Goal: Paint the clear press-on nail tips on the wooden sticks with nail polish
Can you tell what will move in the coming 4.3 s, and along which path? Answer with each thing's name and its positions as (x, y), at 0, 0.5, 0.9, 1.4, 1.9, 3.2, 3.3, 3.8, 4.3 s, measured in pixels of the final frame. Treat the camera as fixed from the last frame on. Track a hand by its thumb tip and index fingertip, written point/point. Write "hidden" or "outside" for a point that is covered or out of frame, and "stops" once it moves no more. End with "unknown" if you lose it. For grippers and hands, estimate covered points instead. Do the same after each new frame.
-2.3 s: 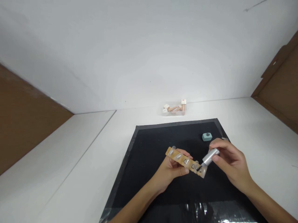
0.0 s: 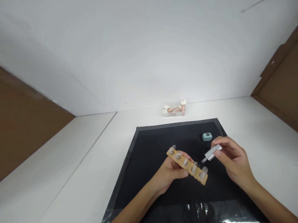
silver nail polish brush cap: (212, 152) (210, 153) (209, 158) (208, 159) (210, 153) (210, 150) (212, 150) (208, 151) (209, 156)
right hand: (215, 149)/(213, 146) (210, 149)/(211, 147) (208, 155)/(207, 151) (208, 154)/(205, 152) (209, 149)/(209, 146) (210, 146)/(209, 144) (211, 146)/(210, 143) (207, 147)/(206, 145) (208, 152)/(207, 148)

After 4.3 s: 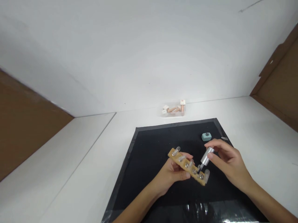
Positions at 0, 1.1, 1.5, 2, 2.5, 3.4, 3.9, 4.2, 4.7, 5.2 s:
wooden stand with clear nail tips: (188, 167) (188, 168) (187, 168) (187, 168) (187, 165) (188, 164) (187, 160) (185, 159) stops
silver nail polish brush cap: (207, 157) (208, 153) (208, 160) (214, 144) (216, 132) (215, 129) (217, 130) (213, 148) (209, 151) (206, 151)
left hand: (192, 178)/(190, 159) (190, 177)/(189, 159) (189, 176)/(189, 160) (188, 177)/(189, 160) (190, 174)/(191, 157) (191, 170)/(192, 154) (186, 161)/(190, 152) (185, 160)/(188, 151) stops
right hand: (206, 152)/(205, 149) (208, 150)/(208, 147) (209, 158)/(207, 153) (215, 141)/(216, 139) (215, 132)/(210, 127) (214, 130)/(211, 125) (220, 130)/(218, 124) (217, 147)/(214, 139) (212, 151)/(209, 143) (207, 150)/(205, 143)

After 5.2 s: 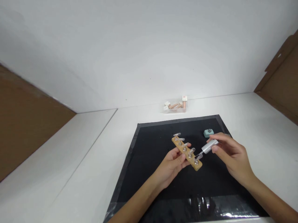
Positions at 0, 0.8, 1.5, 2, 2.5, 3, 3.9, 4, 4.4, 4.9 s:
right hand: (211, 146)/(208, 139) (211, 147)/(208, 141) (208, 149)/(205, 145) (214, 143)/(210, 139) (208, 148)/(204, 144) (211, 145)/(207, 141) (209, 145)/(205, 141) (209, 143)/(206, 138) (206, 146)/(203, 142) (210, 146)/(208, 142)

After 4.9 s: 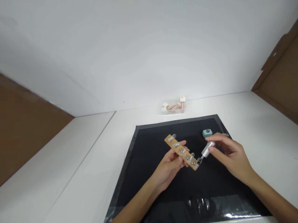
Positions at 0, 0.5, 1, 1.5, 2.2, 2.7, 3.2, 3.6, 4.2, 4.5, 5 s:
silver nail polish brush cap: (208, 149) (214, 147) (211, 150) (218, 144) (212, 149) (208, 154) (209, 154) (211, 152) (213, 153) (210, 154) (218, 144)
right hand: (208, 146)/(206, 142) (214, 144)/(212, 141) (212, 147)/(211, 145) (219, 140)/(219, 138) (215, 150)/(212, 153) (209, 159)/(207, 162) (212, 156)/(209, 164) (214, 153)/(211, 163) (213, 155)/(214, 161) (212, 156)/(211, 164) (216, 146)/(218, 142)

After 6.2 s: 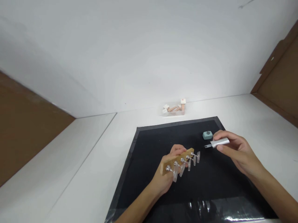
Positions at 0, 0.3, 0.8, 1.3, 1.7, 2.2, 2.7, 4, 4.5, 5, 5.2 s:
wooden stand with clear nail tips: (179, 162) (179, 163) (181, 163) (183, 166) (183, 167) (182, 164) (182, 162) (182, 161) (183, 162) (180, 157) (178, 155)
silver nail polish brush cap: (219, 142) (218, 149) (214, 157) (213, 155) (214, 152) (213, 154) (212, 157) (213, 151) (213, 152) (214, 149) (213, 155)
left hand: (188, 164)/(188, 159) (186, 166)/(188, 158) (189, 166)/(189, 160) (191, 171)/(191, 163) (189, 172)/(190, 167) (188, 171)/(190, 161) (191, 167)/(190, 158) (189, 171)/(188, 158) (189, 170)/(188, 156) (186, 165)/(186, 154) (182, 162)/(183, 148)
right hand: (216, 145)/(215, 142) (211, 148)/(212, 150) (207, 154)/(209, 160) (207, 152)/(208, 158) (209, 149)/(210, 153) (207, 151)/(207, 157) (207, 154)/(208, 161) (209, 146)/(210, 153) (209, 147)/(209, 154) (209, 144)/(210, 152) (208, 151)/(208, 157)

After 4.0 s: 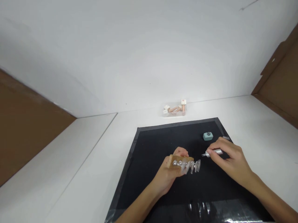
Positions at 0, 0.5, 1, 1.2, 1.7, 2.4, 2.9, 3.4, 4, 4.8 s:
wooden stand with clear nail tips: (183, 163) (183, 163) (180, 159) (178, 156) (178, 154) (180, 154) (182, 157) (186, 161) (185, 160) (190, 163)
left hand: (189, 172)/(188, 159) (189, 172)/(188, 158) (186, 166)/(186, 155) (182, 163)/(183, 149) (181, 162)/(181, 146) (181, 159)/(181, 144) (184, 165)/(185, 149) (190, 169)/(190, 155) (188, 169)/(189, 154) (194, 173)/(193, 158)
right hand: (210, 148)/(210, 155) (209, 148)/(209, 156) (210, 146)/(210, 153) (209, 152)/(209, 159) (209, 151)/(208, 158) (207, 153)/(208, 161) (208, 151)/(208, 158) (206, 149)/(207, 157) (204, 151)/(206, 160) (207, 150)/(208, 158)

